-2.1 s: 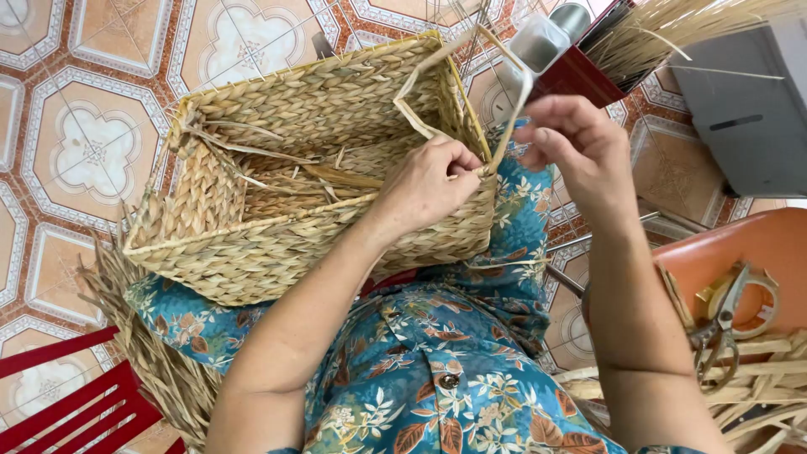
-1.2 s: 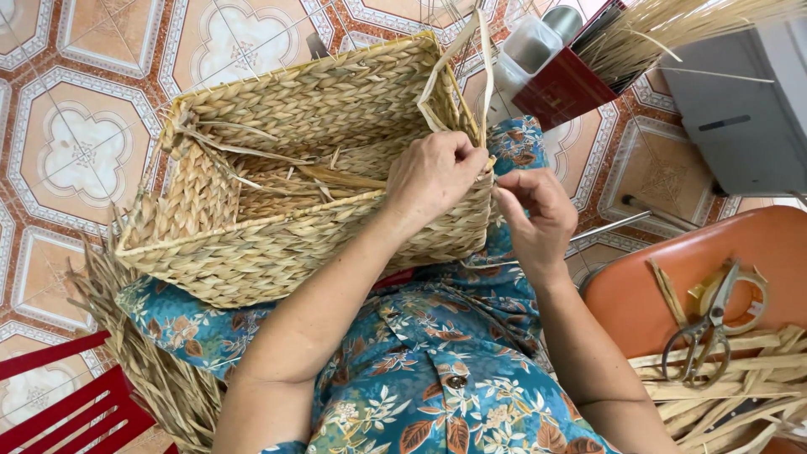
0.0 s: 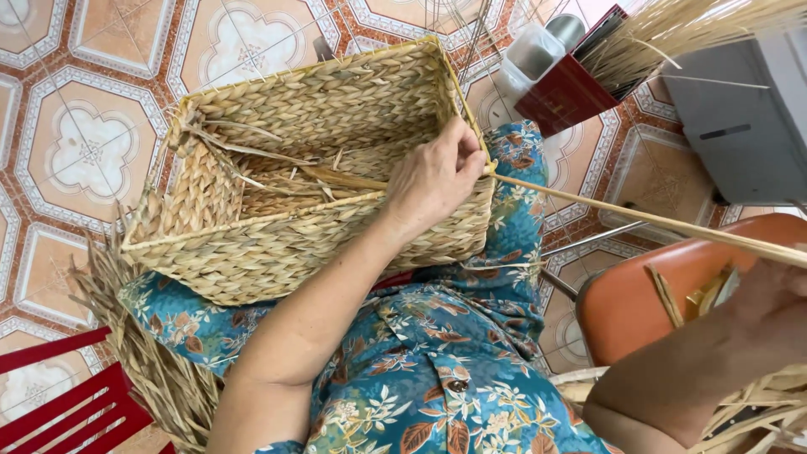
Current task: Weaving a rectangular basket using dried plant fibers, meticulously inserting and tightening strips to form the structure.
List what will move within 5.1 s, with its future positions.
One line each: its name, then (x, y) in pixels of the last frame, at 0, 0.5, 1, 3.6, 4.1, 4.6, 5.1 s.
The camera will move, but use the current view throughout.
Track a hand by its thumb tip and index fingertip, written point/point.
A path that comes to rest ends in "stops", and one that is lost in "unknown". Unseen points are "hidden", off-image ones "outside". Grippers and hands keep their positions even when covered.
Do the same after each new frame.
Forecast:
rectangular woven basket: (313, 170) (317, 164) (329, 184) (217, 288) (228, 294) (229, 282) (234, 269)
long dried fiber strip: (668, 223) (664, 117) (534, 82) hidden hidden hidden (262, 149)
left hand: (479, 155)/(467, 152) (484, 193)/(476, 177) (470, 256)/(470, 234) (190, 357)/(186, 340) (214, 358)/(198, 336) (221, 347)/(199, 332) (229, 335)/(196, 322)

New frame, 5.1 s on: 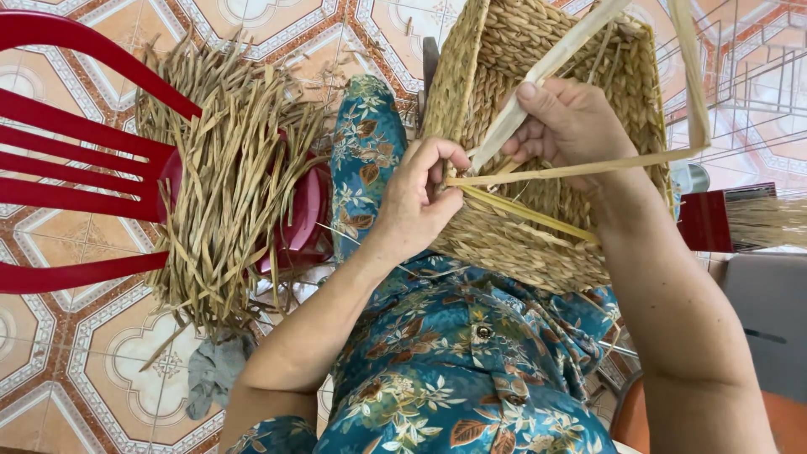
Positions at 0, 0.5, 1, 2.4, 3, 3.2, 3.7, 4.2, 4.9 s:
long dried fiber strip: (694, 95) (629, 67) (649, 59) (593, 47) (562, 110) (569, 100) (557, 112) (543, 120) (461, 324)
left hand: (457, 194)/(462, 164) (458, 196)/(453, 163) (460, 197)/(453, 165) (467, 199)/(452, 188) (460, 188)/(459, 175) (459, 182)/(458, 172) (461, 190)/(464, 178) (458, 190)/(457, 173) (455, 187)/(461, 170)
right hand: (530, 88)/(512, 112) (493, 123)/(479, 125) (485, 148)/(478, 146) (473, 176)/(463, 182) (486, 195)/(474, 180) (483, 194)/(481, 176) (498, 206)/(503, 192) (471, 227)/(473, 219) (507, 338)/(498, 324)

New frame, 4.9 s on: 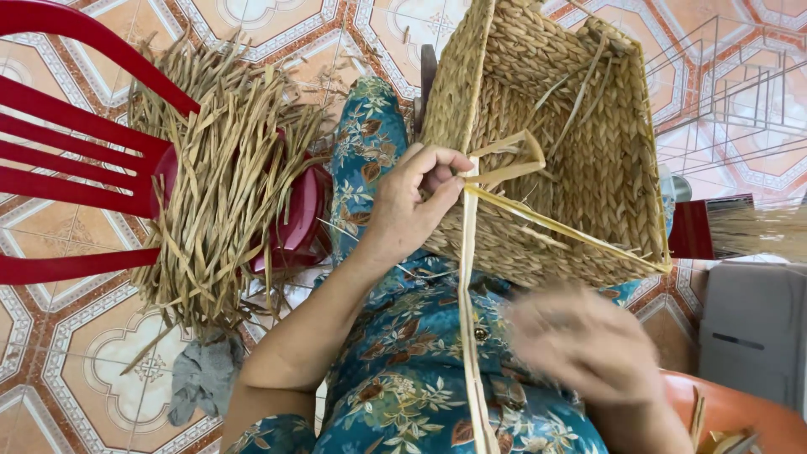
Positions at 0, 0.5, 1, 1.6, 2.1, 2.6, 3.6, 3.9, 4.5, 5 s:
rectangular woven basket: (549, 151) (544, 152) (551, 156) (546, 159) (553, 168) (571, 163) (572, 151) stops
long dried fiber strip: (467, 315) (456, 356) (407, 355) (662, 145) hidden hidden (613, 53) (629, 59) (617, 54) (575, 55)
left hand: (461, 183)/(467, 167) (461, 177)/(462, 159) (461, 188)/(476, 168) (479, 183)/(471, 172) (484, 202)/(476, 191) (491, 205)/(490, 185) (480, 202)/(476, 177) (481, 202)/(477, 177) (478, 203)/(477, 178) (490, 190)/(482, 178)
right hand: (511, 330)/(504, 316) (517, 435)/(492, 423) outside outside unknown

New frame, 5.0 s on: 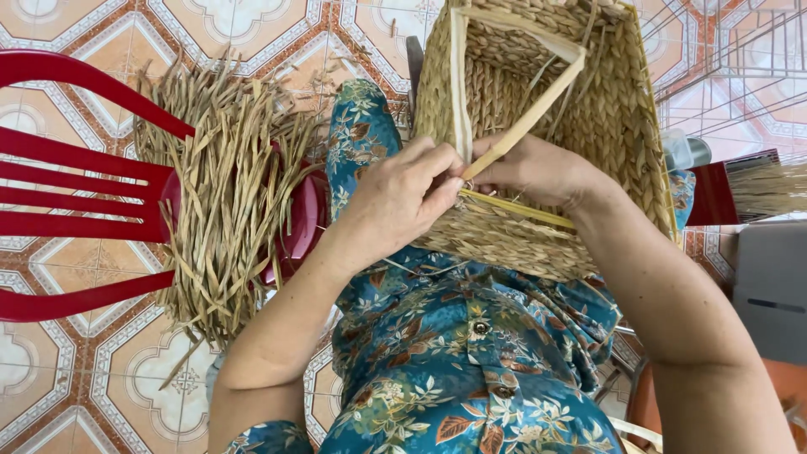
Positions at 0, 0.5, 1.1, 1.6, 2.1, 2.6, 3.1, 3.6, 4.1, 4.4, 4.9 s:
rectangular woven basket: (545, 136) (542, 138) (545, 137) (540, 136) (538, 139) (534, 148) (528, 152) (522, 147) (531, 143) (533, 140) (542, 134)
long dried fiber strip: (536, 30) (539, 43) (494, 146) (511, 100) (536, 108) (461, 351) (528, 343) (495, 276) (465, 271) (438, 252) (437, 246)
left hand: (461, 185)/(452, 173) (459, 187)/(449, 181) (453, 182)/(446, 180) (451, 183)/(445, 177) (446, 182)/(443, 175) (443, 182)/(439, 173) (446, 200)/(457, 185) (446, 185)/(448, 178) (450, 185)/(450, 182) (448, 174)/(449, 180) (450, 159)/(450, 162)
right hand: (474, 182)/(459, 177) (472, 184)/(455, 174) (459, 209)/(463, 202) (466, 223)/(470, 220) (497, 369)/(507, 370) (447, 271)/(443, 244) outside (506, 285)/(486, 251) (485, 251)/(461, 200) (476, 243)/(457, 195) (469, 233)/(456, 178)

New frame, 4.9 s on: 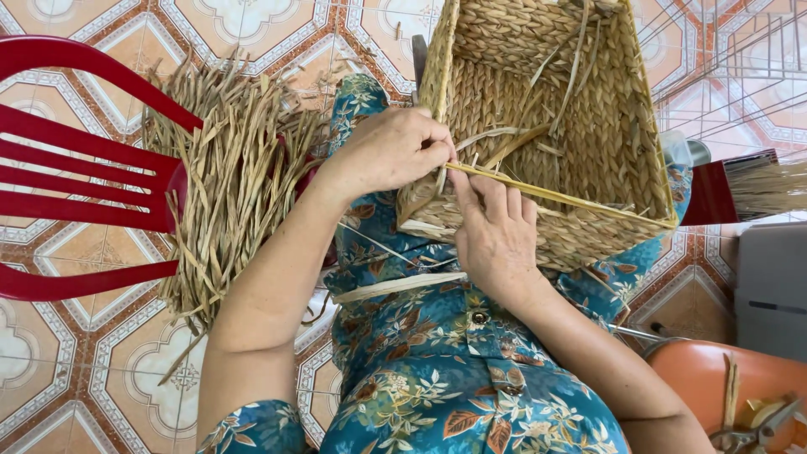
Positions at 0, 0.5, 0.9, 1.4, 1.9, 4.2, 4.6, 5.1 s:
long dried fiber strip: (435, 235) (436, 232) (434, 232) (428, 232) (417, 230) (551, 37) (478, 25) (507, 78)
left hand: (447, 150)/(448, 155) (446, 165)/(460, 158) (454, 171)/(459, 166) (458, 176)/(454, 160) (430, 160)/(453, 147) (446, 164)/(443, 164) (460, 188)/(446, 171) (453, 189)/(437, 161)
right hand: (467, 224)/(454, 168) (464, 216)/(455, 170) (460, 232)/(455, 210) (441, 235)/(444, 210) (409, 239)/(419, 213) outside (530, 49)/(522, 58) (484, 112)/(476, 116)

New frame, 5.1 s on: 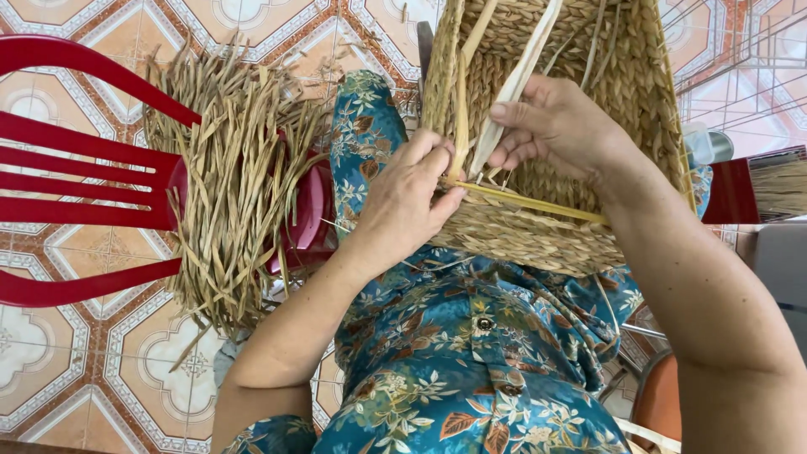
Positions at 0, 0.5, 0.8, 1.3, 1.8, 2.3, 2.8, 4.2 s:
rectangular woven basket: (555, 129) (552, 127) (552, 127) (551, 127) (553, 130) (548, 138) (542, 141) (534, 144)
long dried fiber strip: (523, 69) (507, 65) (492, 59) (469, 58) (513, 57) (487, 77) (451, 136) (506, 349)
left hand: (463, 192)/(446, 163) (460, 195)/(444, 164) (459, 197)/(443, 165) (459, 199)/(443, 168) (453, 184)/(439, 177) (445, 173)/(438, 177) (443, 176)/(438, 176) (449, 161)/(443, 164)
right hand: (497, 107)/(488, 111) (481, 142)/(466, 122) (473, 160)/(460, 133) (468, 175)/(468, 155) (484, 172)/(496, 180) (462, 205)/(463, 199) (491, 375)/(481, 372) (626, 448)/(568, 426)

